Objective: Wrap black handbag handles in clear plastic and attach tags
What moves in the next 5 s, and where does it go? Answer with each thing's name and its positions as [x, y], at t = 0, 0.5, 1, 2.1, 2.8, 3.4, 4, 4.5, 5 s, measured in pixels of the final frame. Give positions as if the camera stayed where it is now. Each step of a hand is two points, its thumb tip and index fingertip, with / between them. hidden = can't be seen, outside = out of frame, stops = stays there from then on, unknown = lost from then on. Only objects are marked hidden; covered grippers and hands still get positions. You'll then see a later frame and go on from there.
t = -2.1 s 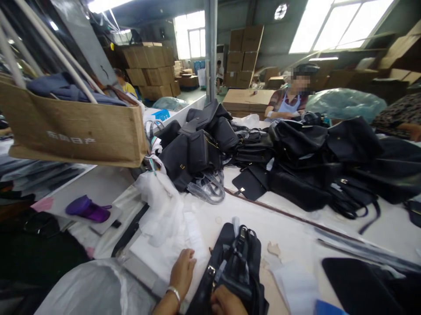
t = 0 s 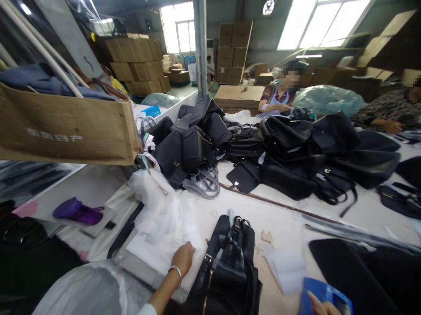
clear plastic sleeve: [191, 238] [196, 245] [194, 246] [187, 284] [204, 266] [200, 272] [202, 262] [200, 263] [201, 267]
left hand: [193, 248]/[192, 254] [194, 241]/[193, 249] [192, 236]/[192, 246] [184, 265]/[183, 271] [195, 262]/[193, 268] [202, 279]/[205, 270] [200, 264]/[196, 269] [199, 262]/[195, 267] [200, 267]/[194, 270]

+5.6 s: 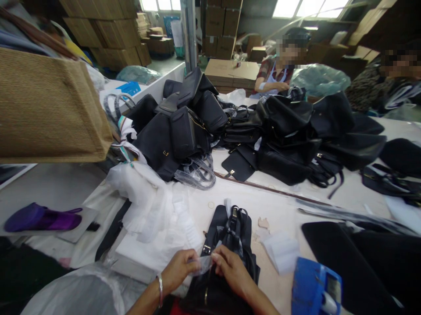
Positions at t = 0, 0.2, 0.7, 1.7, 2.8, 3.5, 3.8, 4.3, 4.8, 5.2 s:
clear plastic sleeve: [204, 263] [205, 259] [206, 256] [201, 257] [198, 256] [201, 256] [202, 256] [207, 261] [211, 271] [212, 263]
black leather strap: hidden hidden hidden hidden [220, 256] [221, 255] [222, 256] [223, 262] [220, 266] [217, 265]
left hand: [202, 266]/[196, 269] [203, 261]/[197, 265] [204, 258]/[198, 262] [198, 256]/[192, 262] [195, 255]/[190, 261] [195, 254]/[192, 259] [196, 253]/[193, 260] [202, 255]/[200, 266] [208, 260]/[205, 272] [211, 254]/[208, 269]
right hand: [215, 254]/[214, 264] [214, 268]/[214, 264] [213, 267]/[213, 265] [222, 282]/[217, 273] [230, 263]/[232, 268] [229, 258]/[232, 264] [229, 260]/[232, 265] [228, 266]/[225, 269] [225, 274]/[218, 260] [227, 267]/[225, 268]

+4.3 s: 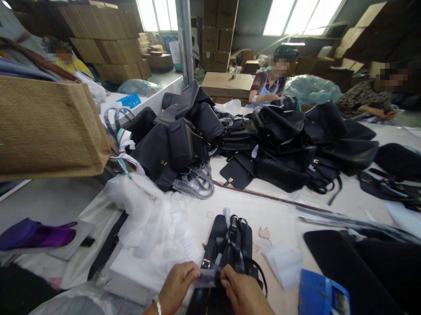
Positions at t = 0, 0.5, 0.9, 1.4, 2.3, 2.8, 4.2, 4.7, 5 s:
clear plastic sleeve: [206, 277] [209, 289] [210, 281] [209, 286] [218, 289] hidden [233, 243] stops
black leather strap: [222, 278] [220, 282] [216, 282] [221, 284] [229, 284] hidden [272, 279] [267, 277] [265, 276]
left hand: [201, 270]/[199, 283] [207, 276]/[204, 290] [210, 270]/[207, 286] [207, 285]/[207, 298] [224, 281]/[215, 301] [231, 250]/[228, 257] [212, 299]/[213, 301] [191, 259]/[193, 253] [158, 262]/[159, 261]
right hand: [227, 283]/[224, 285] [225, 291]/[218, 276] [226, 283]/[225, 285] [230, 287]/[227, 287] [232, 283]/[232, 288] [233, 260]/[230, 256] [220, 299]/[215, 278] unknown

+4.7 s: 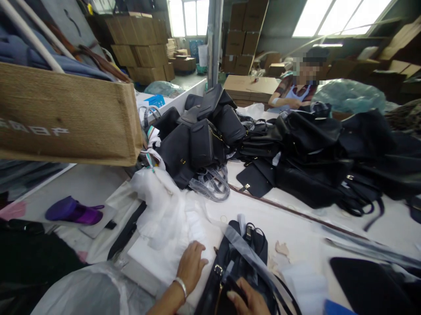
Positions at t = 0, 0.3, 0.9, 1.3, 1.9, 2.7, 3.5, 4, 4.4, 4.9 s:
clear plastic sleeve: hidden hidden [176, 289] [210, 291] [240, 309] [237, 294] [241, 314] [235, 302] [239, 302] [253, 299]
black leather strap: [290, 300] [287, 298] [281, 294] [306, 312] outside outside outside outside [318, 314] [319, 310]
left hand: [204, 261]/[207, 255] [172, 258]/[173, 257] [179, 280]/[172, 294] [210, 290]/[205, 301] [247, 297]/[242, 301] [237, 286]/[233, 290] [244, 304]/[237, 312] [234, 289]/[232, 298] [238, 289]/[235, 296] [247, 288]/[256, 290]

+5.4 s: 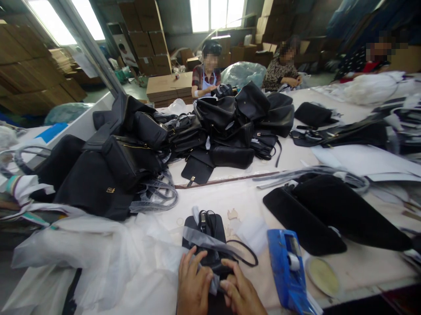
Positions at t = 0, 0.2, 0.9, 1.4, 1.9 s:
clear plastic sleeve: [204, 241] [204, 241] [205, 231] [203, 231] [201, 231]
clear plastic sleeve: [214, 283] [219, 279] [204, 240] [203, 239] [201, 239]
black leather strap: [247, 251] [247, 250] [230, 242] [228, 242] [226, 243]
left hand: [209, 276]/[213, 275] [212, 274]/[216, 274] [179, 268]/[185, 254] [161, 245]/[165, 235] [142, 222]/[139, 219]
right hand: [221, 281]/[218, 270] [217, 285]/[214, 275] [231, 247]/[230, 249] unknown

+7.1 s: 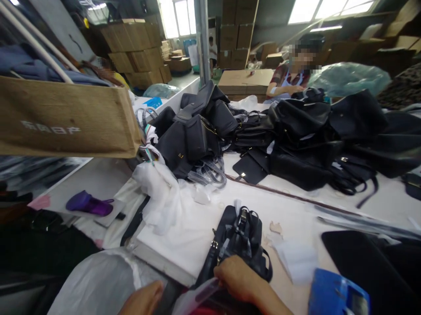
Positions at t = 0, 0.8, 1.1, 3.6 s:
clear plastic sleeve: [194, 296] [211, 281] [213, 286] hidden
right hand: [224, 285]/[222, 288] [235, 280]/[233, 283] [239, 285]/[234, 274] [246, 309]/[240, 311]

